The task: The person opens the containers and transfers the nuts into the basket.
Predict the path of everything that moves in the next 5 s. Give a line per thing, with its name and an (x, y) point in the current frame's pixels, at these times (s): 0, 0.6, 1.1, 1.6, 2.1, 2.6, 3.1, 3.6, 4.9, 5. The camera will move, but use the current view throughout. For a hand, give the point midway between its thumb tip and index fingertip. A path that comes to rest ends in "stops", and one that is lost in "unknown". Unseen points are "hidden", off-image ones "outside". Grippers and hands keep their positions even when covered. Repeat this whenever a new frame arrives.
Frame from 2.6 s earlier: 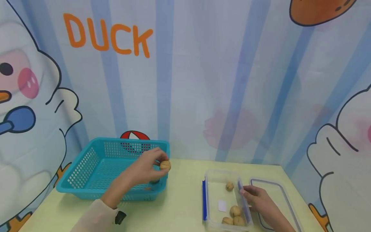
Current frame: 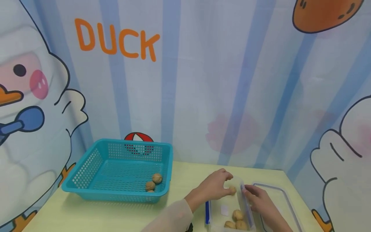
walnut: (232, 190) (233, 190) (234, 191) (233, 193) (231, 188) (205, 178) (178, 170) (159, 172) hidden hidden
left hand: (229, 180) (233, 185) (229, 190) (230, 187) (230, 184) (207, 174) (182, 168) (164, 169) (180, 165) (188, 168)

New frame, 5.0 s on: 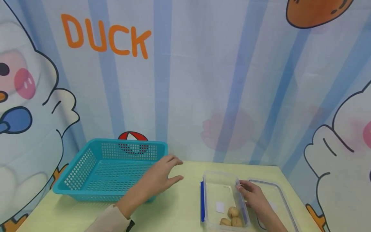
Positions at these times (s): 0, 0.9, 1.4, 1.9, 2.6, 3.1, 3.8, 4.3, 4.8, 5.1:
walnut: (234, 212) (234, 212) (234, 212) (234, 212) (231, 213) (230, 212) (233, 203) (219, 196) (192, 185) (172, 175)
left hand: (183, 167) (227, 192) (232, 198) (233, 202) (231, 206) (228, 204) (231, 199) (219, 193) (194, 182) (176, 173)

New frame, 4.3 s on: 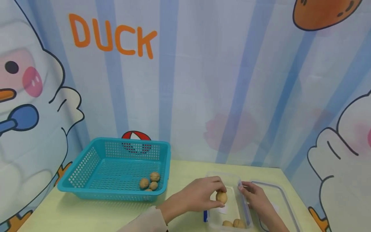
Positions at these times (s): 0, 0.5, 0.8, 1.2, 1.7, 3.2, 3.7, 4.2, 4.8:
walnut: (221, 197) (194, 185) (175, 175) (155, 166) (151, 172) hidden (147, 183) stops
left hand: (221, 194) (197, 182) (179, 173) (161, 164) (157, 169) (171, 164) (203, 177) (220, 196) (228, 210)

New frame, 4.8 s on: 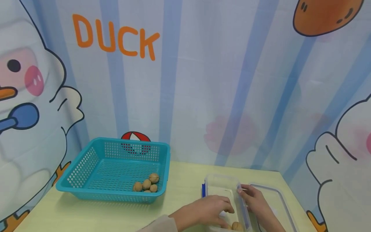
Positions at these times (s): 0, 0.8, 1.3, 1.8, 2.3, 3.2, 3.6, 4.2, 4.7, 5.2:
walnut: (227, 227) (227, 227) (226, 225) (228, 217) (212, 193) (171, 168) (157, 165) (156, 173) (155, 174) (153, 176)
left hand: (227, 213) (226, 218) (225, 217) (226, 209) (210, 189) (174, 166) (160, 164) (160, 170) (175, 165) (204, 178)

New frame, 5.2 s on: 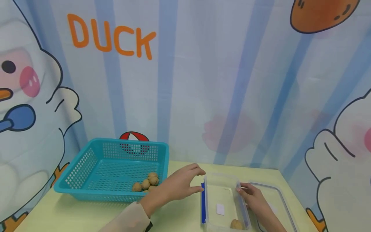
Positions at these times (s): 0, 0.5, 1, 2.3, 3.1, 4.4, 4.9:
walnut: (237, 225) (237, 225) (237, 225) (236, 224) (228, 205) (163, 168) (145, 169)
left hand: (203, 177) (222, 194) (233, 205) (235, 218) (225, 200) (166, 165) (150, 164)

